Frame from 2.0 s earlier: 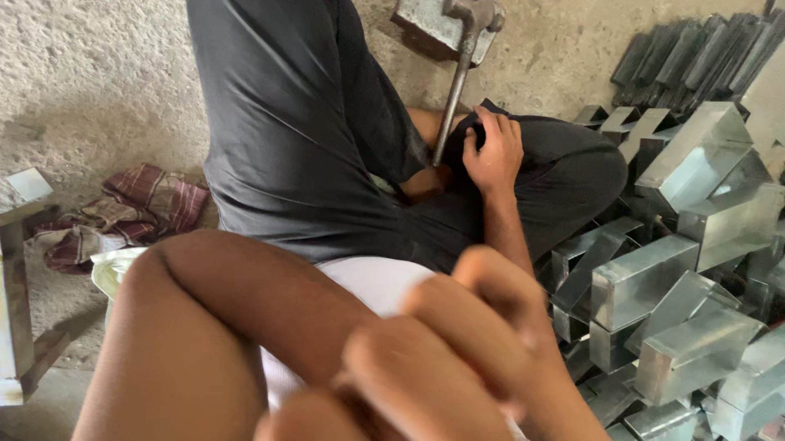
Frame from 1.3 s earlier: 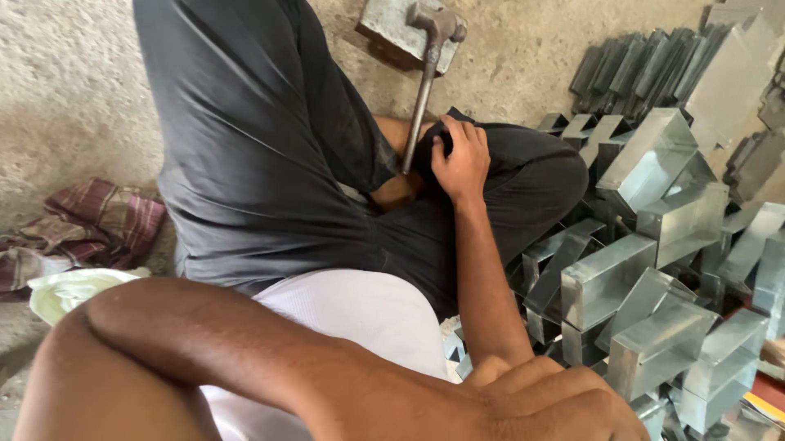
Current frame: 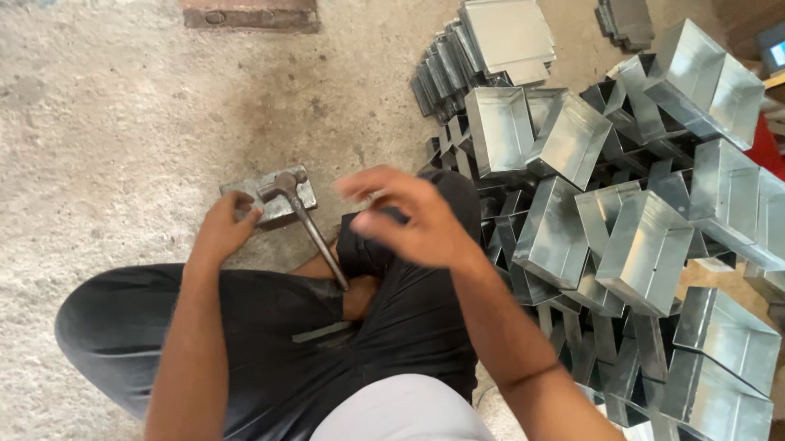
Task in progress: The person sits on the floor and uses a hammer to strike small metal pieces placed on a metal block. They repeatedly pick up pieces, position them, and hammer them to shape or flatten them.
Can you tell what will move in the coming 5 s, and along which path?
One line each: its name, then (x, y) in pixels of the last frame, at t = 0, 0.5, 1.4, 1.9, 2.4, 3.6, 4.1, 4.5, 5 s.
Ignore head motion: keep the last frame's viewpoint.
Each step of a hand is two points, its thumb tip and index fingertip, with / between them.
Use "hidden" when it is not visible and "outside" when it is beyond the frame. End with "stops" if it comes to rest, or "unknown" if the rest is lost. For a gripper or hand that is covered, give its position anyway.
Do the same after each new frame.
ball-peen hammer: (312, 227) (312, 227) (312, 227) (303, 216) (295, 206) (313, 164) (336, 194) (330, 193) (321, 173)
small folded sheet-metal tray: (570, 140) (570, 140) (570, 140) (379, 83) (234, 202) (256, 208) (265, 210) (234, 187) (234, 181)
left hand: (260, 211)/(249, 201) (256, 218)/(248, 209) (267, 227)/(258, 213) (257, 188)/(256, 175) (212, 197)/(175, 189) (251, 185)/(266, 166) (254, 184)/(270, 164) (256, 181)/(259, 157) (257, 176)/(255, 164)
right hand: (363, 224)/(351, 193) (253, 407)/(198, 400) (530, 104)/(583, 79) (403, 120)/(397, 92) (283, 215)/(286, 187) (313, 190)/(313, 156) (320, 195)/(325, 165) (316, 196)/(323, 159) (317, 176)/(312, 137)

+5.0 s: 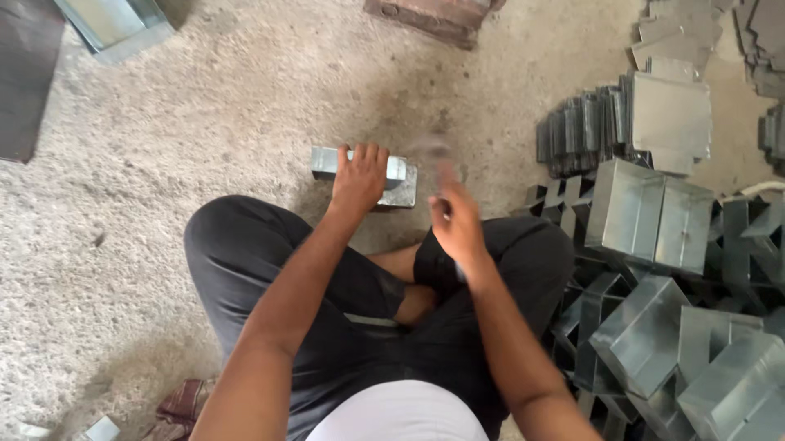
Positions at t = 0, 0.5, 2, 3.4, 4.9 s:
ball-peen hammer: (445, 196) (437, 202) (398, 180) (424, 224) (433, 207)
small folded sheet-metal tray: (358, 168) (354, 173) (393, 159) (350, 180) (351, 180)
right hand: (440, 197)/(457, 163) (425, 204)/(434, 166) (380, 206)/(380, 165) (413, 232)/(425, 199) (428, 216)/(441, 181)

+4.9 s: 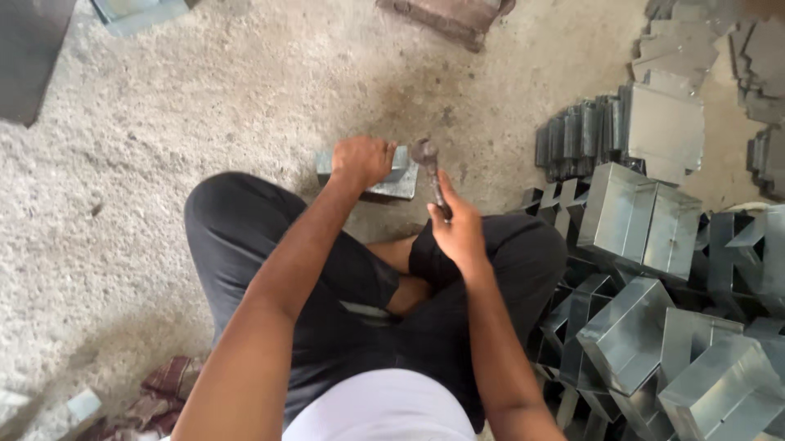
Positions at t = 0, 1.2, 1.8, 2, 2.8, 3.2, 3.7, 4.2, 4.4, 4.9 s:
ball-peen hammer: (439, 196) (412, 210) (457, 206) (435, 217) (435, 215) (436, 187) (462, 188) (460, 180) (467, 189) (463, 224)
small folded sheet-metal tray: (361, 164) (412, 144) (374, 147) (360, 159) (372, 184) (375, 187) (376, 153) (377, 160) (380, 157) (363, 158)
left hand: (396, 147)/(381, 158) (381, 149)/(385, 155) (397, 159)/(388, 158) (393, 171)/(391, 163) (376, 159)/(383, 141) (382, 165)/(395, 149) (398, 149)/(399, 137) (398, 156)/(401, 143) (399, 159)/(404, 144) (380, 161)/(385, 138)
right hand: (435, 203)/(451, 168) (411, 223)/(422, 189) (443, 209)/(463, 184) (430, 209)/(448, 192) (423, 211)/(438, 193) (428, 191)/(439, 171) (453, 198)/(474, 176) (449, 182)/(462, 157) (450, 195)/(470, 174) (450, 227)/(474, 200)

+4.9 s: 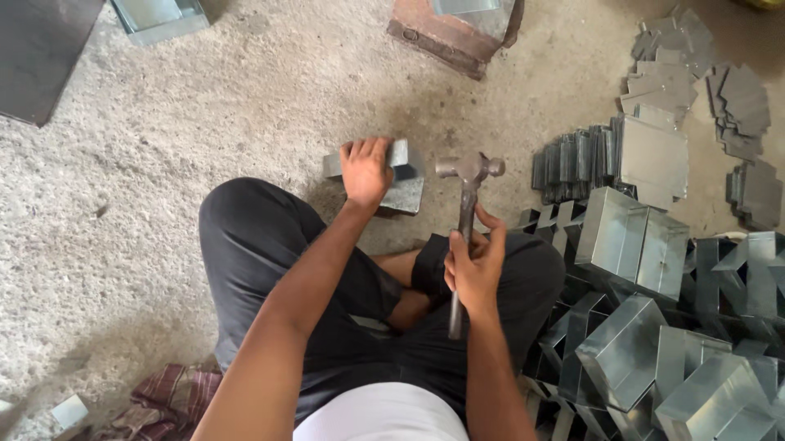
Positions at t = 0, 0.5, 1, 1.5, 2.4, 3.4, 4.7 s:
ball-peen hammer: (465, 227) (439, 203) (422, 197) (415, 199) (458, 202) (456, 204) (460, 219)
small folded sheet-metal tray: (367, 162) (416, 169) (415, 170) (413, 165) (381, 179) (411, 158) (383, 174)
left hand: (383, 166)/(389, 143) (388, 179)/(385, 165) (387, 180)/(384, 167) (388, 179)/(386, 161) (403, 175)/(407, 168) (384, 172)/(383, 149) (365, 157)/(365, 137)
right hand: (453, 230)/(476, 204) (432, 211)/(450, 184) (406, 201)/(414, 172) (405, 208)/(413, 178) (449, 204)/(464, 182) (443, 220)/(466, 191) (451, 222)/(464, 205)

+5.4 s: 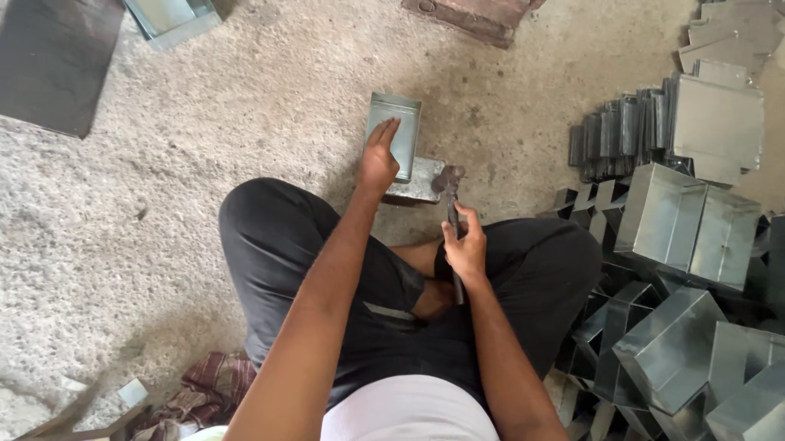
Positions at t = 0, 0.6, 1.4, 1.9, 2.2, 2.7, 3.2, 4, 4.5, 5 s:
ball-peen hammer: (453, 224) (435, 213) (438, 216) (439, 216) (443, 218) (441, 220) (456, 197) (443, 233) (492, 186) (480, 210)
small folded sheet-metal tray: (392, 137) (363, 127) (382, 156) (385, 161) (384, 159) (379, 151) (381, 152) (380, 182) (379, 172) (380, 175)
left hand: (385, 157)/(399, 123) (386, 161)/(389, 125) (395, 185)/(400, 142) (373, 167)/(398, 138) (383, 189)/(383, 186) (400, 181)/(395, 176) (403, 180)/(397, 175) (413, 153)/(399, 161) stops
right hand: (442, 224)/(453, 206) (426, 217)/(435, 196) (431, 217)/(445, 199) (432, 219)/(446, 201) (435, 222)/(450, 202) (433, 222)/(450, 200) (447, 208)/(464, 178) (435, 228)/(451, 202) (477, 208)/(504, 174) (467, 223)/(488, 193)

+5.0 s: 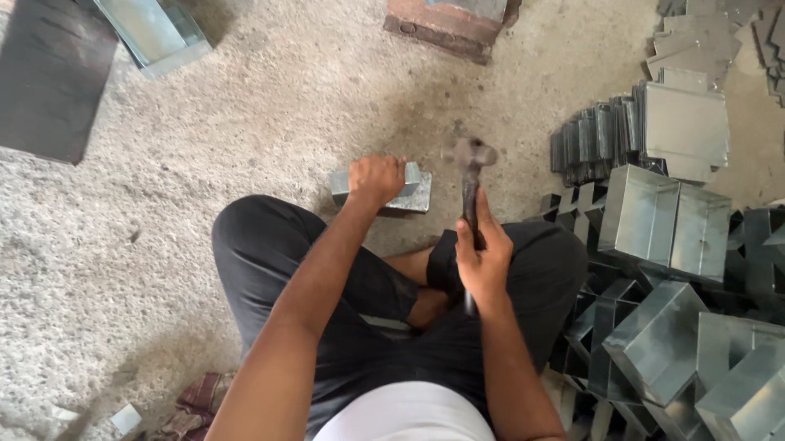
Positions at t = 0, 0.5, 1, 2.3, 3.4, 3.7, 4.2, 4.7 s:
ball-peen hammer: (470, 211) (458, 248) (447, 219) (437, 237) (443, 231) (438, 229) (440, 230) (436, 235)
small folded sheet-metal tray: (374, 183) (406, 154) (424, 157) (399, 190) (383, 200) (377, 193) (371, 177) outside
left hand: (404, 160)/(390, 172) (379, 143)/(383, 158) (384, 154)/(393, 173) (393, 174)/(381, 160) (272, 154)/(359, 124) (360, 152)/(362, 150) (350, 186)/(337, 179) (238, 91)/(214, 67)
right hand: (459, 224)/(477, 195) (445, 254)/(462, 223) (438, 238)/(449, 202) (432, 235)/(451, 213) (429, 228)/(439, 216) (428, 226)/(437, 213) (426, 226)/(437, 212) (420, 237)/(434, 216)

